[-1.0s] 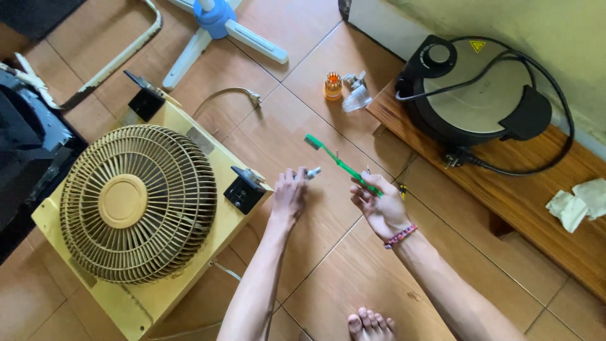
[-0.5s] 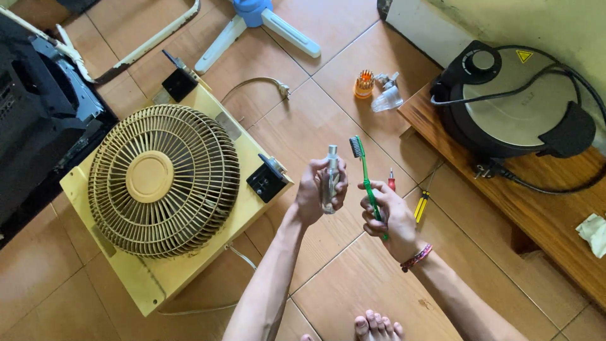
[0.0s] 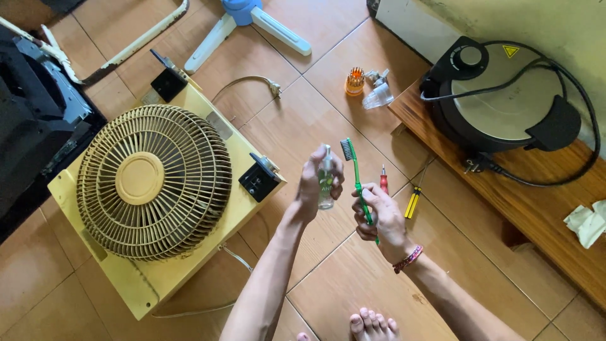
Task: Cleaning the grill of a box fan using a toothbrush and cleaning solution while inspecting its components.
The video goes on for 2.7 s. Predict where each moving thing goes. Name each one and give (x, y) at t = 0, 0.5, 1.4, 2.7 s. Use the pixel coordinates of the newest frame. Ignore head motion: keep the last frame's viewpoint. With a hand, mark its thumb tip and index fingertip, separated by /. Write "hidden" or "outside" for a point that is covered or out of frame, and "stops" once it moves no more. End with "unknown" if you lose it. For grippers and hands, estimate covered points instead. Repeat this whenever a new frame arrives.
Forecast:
green toothbrush: (359, 188) (352, 190) (351, 194) (240, 181)
small clear spray bottle: (326, 178) (330, 170) (329, 172) (193, 188)
left hand: (324, 148)/(337, 168) (327, 142)/(337, 179) (327, 148)/(335, 186) (220, 186)/(185, 164)
right hand: (366, 190)/(356, 192) (360, 194)/(352, 196) (356, 196)/(348, 199) (245, 193)/(244, 187)

